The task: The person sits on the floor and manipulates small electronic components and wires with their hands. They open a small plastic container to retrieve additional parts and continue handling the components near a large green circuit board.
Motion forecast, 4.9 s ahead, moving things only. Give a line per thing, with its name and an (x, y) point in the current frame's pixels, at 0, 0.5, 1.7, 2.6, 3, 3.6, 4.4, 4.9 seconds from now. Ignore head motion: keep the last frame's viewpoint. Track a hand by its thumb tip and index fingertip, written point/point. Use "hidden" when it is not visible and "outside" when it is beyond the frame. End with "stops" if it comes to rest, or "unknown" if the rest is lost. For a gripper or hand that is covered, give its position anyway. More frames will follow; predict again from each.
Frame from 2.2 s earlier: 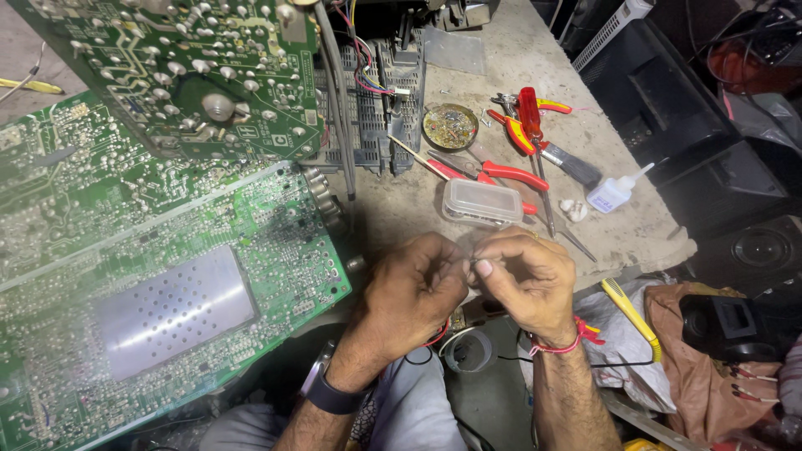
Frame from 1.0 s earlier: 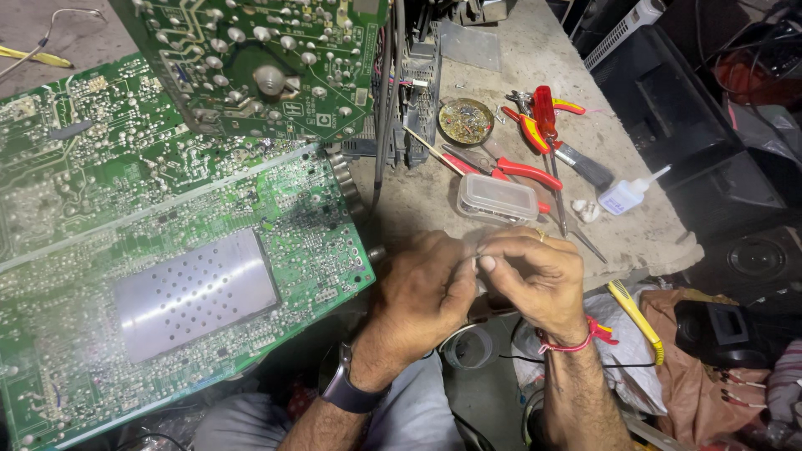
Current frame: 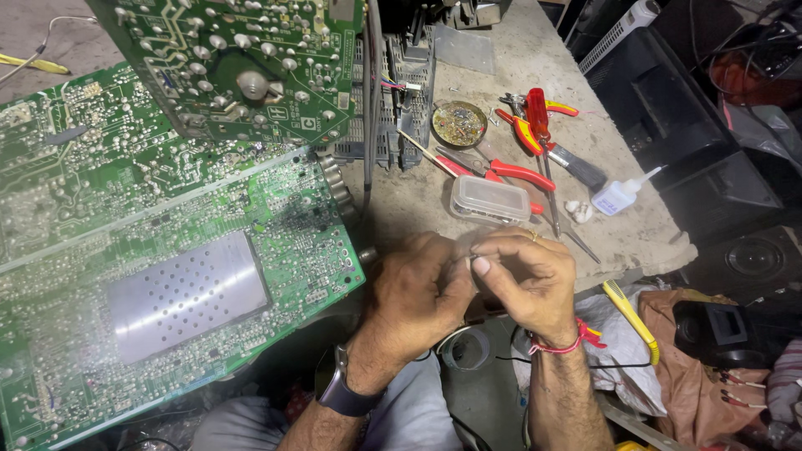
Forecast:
left hand: (466, 269)/(453, 266) (465, 268)/(454, 265) (468, 269)/(461, 264) (473, 275)/(478, 248) (471, 280)/(470, 262) stops

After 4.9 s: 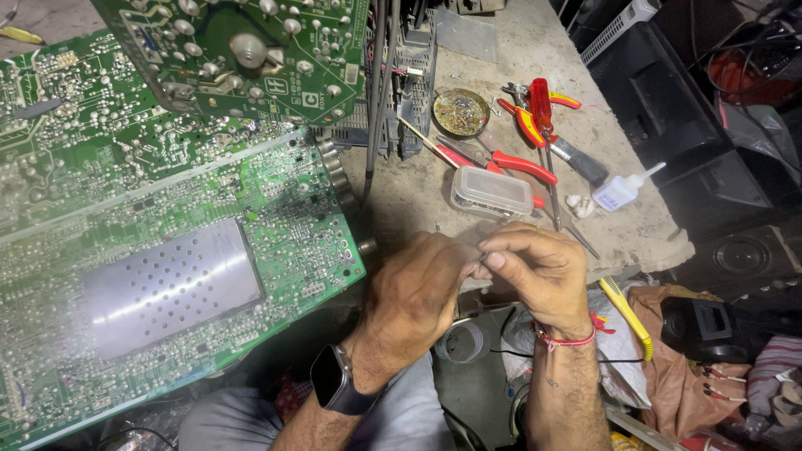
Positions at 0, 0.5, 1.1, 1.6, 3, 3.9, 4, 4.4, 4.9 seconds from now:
left hand: (462, 267)/(472, 256) (459, 267)/(471, 254) (454, 268)/(471, 251) (454, 270)/(471, 250) (452, 269)/(472, 253) (453, 272)/(471, 250) (460, 267)/(475, 237) (464, 281)/(464, 246) (466, 257)/(473, 240)

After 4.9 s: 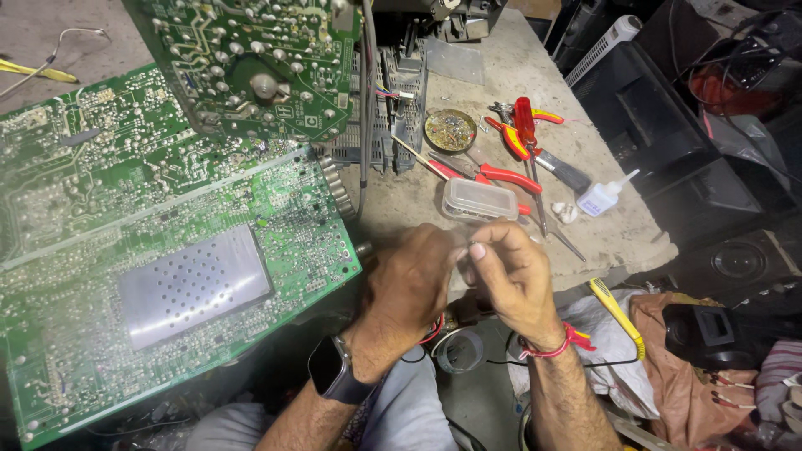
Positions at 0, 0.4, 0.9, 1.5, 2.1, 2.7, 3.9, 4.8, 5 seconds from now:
tiny electronic component with wire leads: (467, 246) (475, 238) (487, 238) (473, 234) (471, 235) (473, 241) stops
left hand: (456, 256)/(461, 241) (464, 239)/(461, 236) (468, 237)/(456, 231) (464, 234)/(464, 229) (458, 233)/(458, 232) (465, 238)/(455, 243) stops
right hand: (476, 251)/(473, 245) (486, 243)/(481, 237) (497, 244)/(495, 235) (484, 244)/(484, 231) (482, 242)/(476, 232) (485, 246)/(476, 243) stops

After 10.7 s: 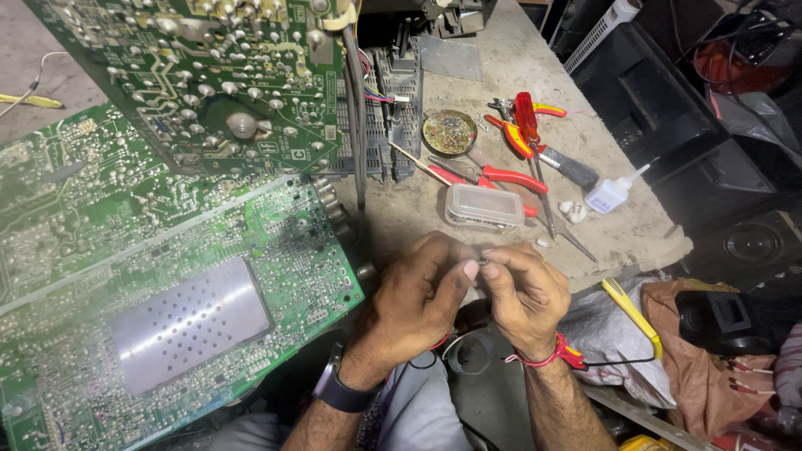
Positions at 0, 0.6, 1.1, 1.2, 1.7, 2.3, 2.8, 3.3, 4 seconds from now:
right hand: (487, 263)/(489, 254) (492, 260)/(490, 255) (492, 265)/(489, 260) (492, 265)/(489, 261) stops

